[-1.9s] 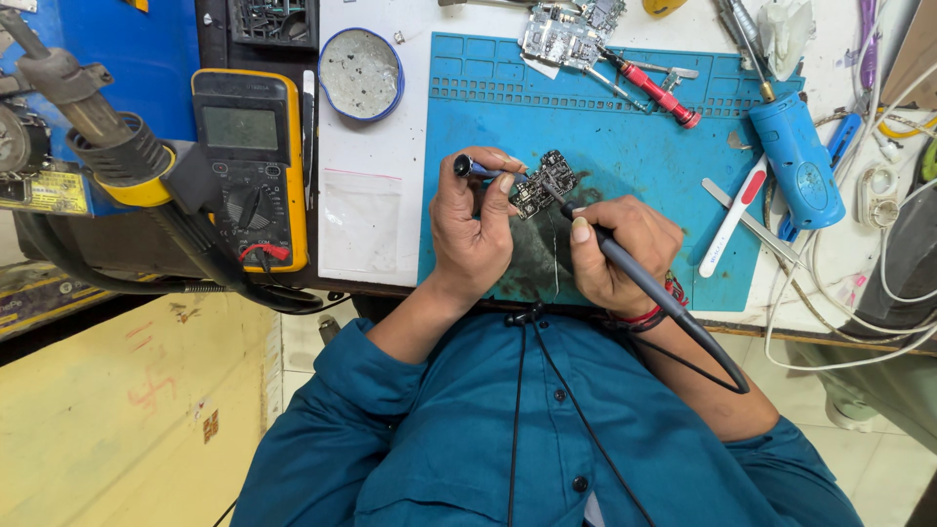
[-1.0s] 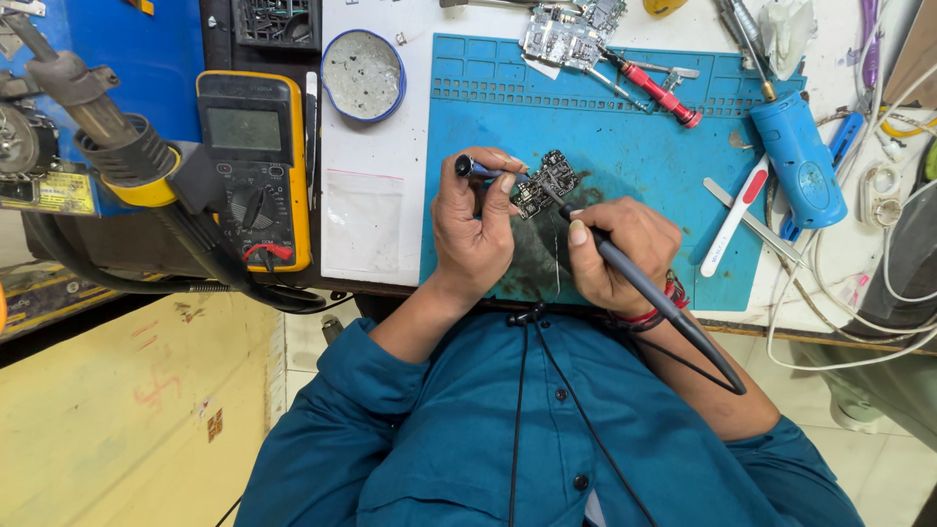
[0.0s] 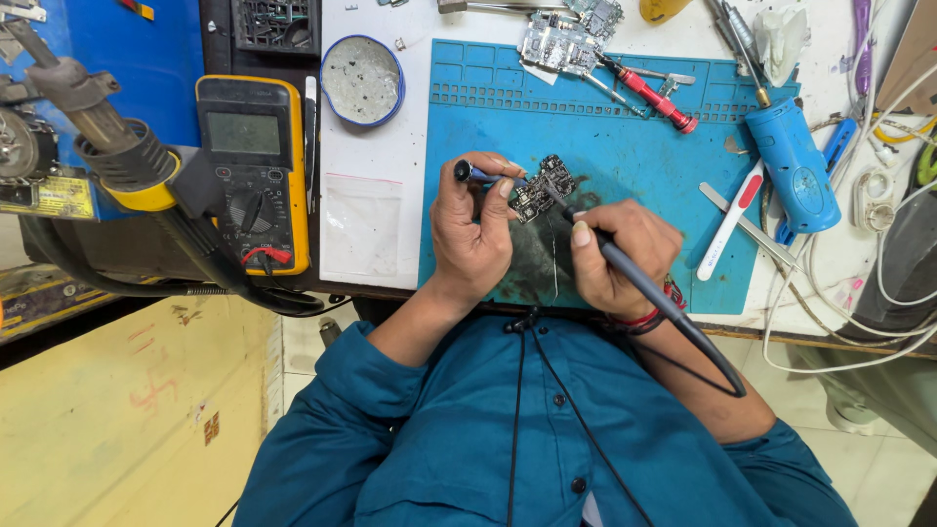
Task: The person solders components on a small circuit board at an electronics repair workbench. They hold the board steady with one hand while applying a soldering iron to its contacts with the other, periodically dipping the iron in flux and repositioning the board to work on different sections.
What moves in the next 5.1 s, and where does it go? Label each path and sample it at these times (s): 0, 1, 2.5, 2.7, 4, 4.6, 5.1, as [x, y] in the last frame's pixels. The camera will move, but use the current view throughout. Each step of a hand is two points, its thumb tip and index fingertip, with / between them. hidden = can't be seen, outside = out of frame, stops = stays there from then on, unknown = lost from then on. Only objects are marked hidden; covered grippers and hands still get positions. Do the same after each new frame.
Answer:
grey soldering iron: [615, 256] [580, 234] [619, 251] stops
right hand: [581, 217]/[587, 221] [557, 211]/[560, 180] [581, 217]/[587, 214] stops

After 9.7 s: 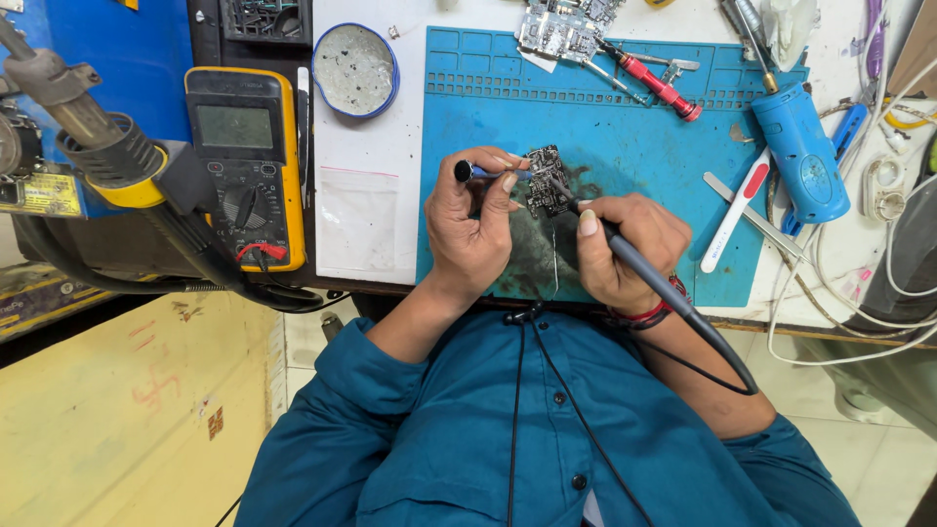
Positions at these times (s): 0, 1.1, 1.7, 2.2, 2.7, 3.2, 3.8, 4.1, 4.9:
grey soldering iron: [621, 247] [618, 251] [617, 251] [594, 228] [575, 220] [597, 218] [616, 235] [623, 250] [616, 254]
blue precision screwdriver: [490, 174] [492, 175] [492, 176] [474, 220] [460, 296] [476, 163] [408, 99] stops
left hand: [512, 175]/[500, 163] [512, 175]/[500, 164] [512, 177]/[500, 165] [491, 185]/[486, 175] [489, 221]/[492, 199] [483, 148]/[475, 120] [538, 210]/[534, 148] [536, 207]/[533, 145] [535, 204]/[531, 155]
right hand: [585, 208]/[592, 210] [583, 211]/[588, 212] [584, 212]/[586, 213] [571, 213]/[570, 177] [536, 224]/[560, 172] [549, 204]/[594, 157] [587, 208]/[594, 192] [591, 220]/[605, 212] [582, 221]/[594, 221]

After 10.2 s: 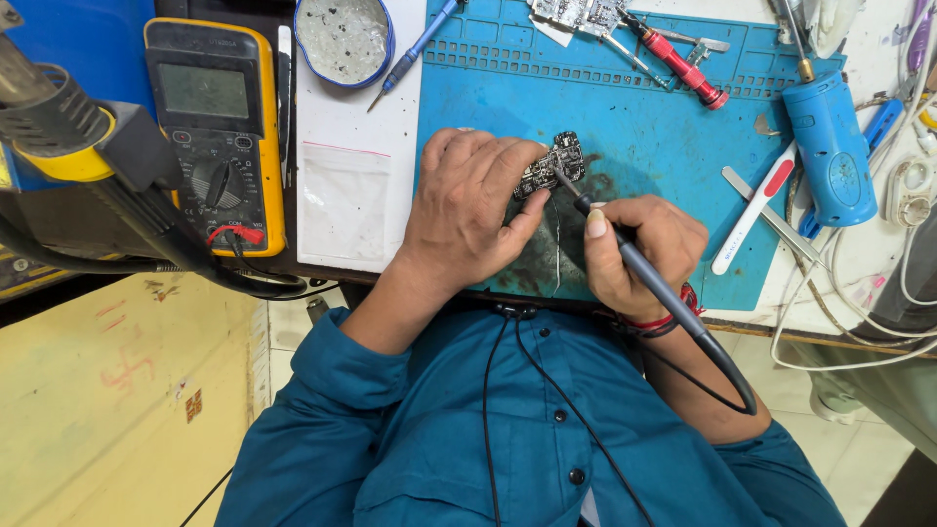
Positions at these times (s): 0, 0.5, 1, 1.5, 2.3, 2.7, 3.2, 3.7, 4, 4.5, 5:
grey soldering iron: [627, 250] [627, 250] [627, 249] [624, 251] [624, 248] [620, 249] [634, 247] [658, 244] [649, 251] [627, 253] [626, 253]
small black circuit board: [549, 165] [550, 165] [550, 165] [550, 165] [550, 166] [550, 165] [549, 168] [556, 175] [555, 188] stops
left hand: [543, 194]/[538, 146] [544, 192]/[539, 148] [543, 193]/[538, 146] [543, 195]/[537, 148] [544, 193]/[539, 146] [542, 194]/[539, 146] [547, 196]/[537, 149] [545, 220]/[557, 118] [559, 230]/[553, 132] stops
right hand: [594, 211]/[607, 218] [594, 209]/[609, 217] [593, 208]/[608, 213] [592, 211]/[604, 213] [591, 208]/[604, 210] [588, 209]/[600, 212] [604, 210]/[617, 197] [613, 219]/[636, 189] [618, 214]/[624, 211] [596, 215]/[605, 221] [596, 214]/[606, 220]

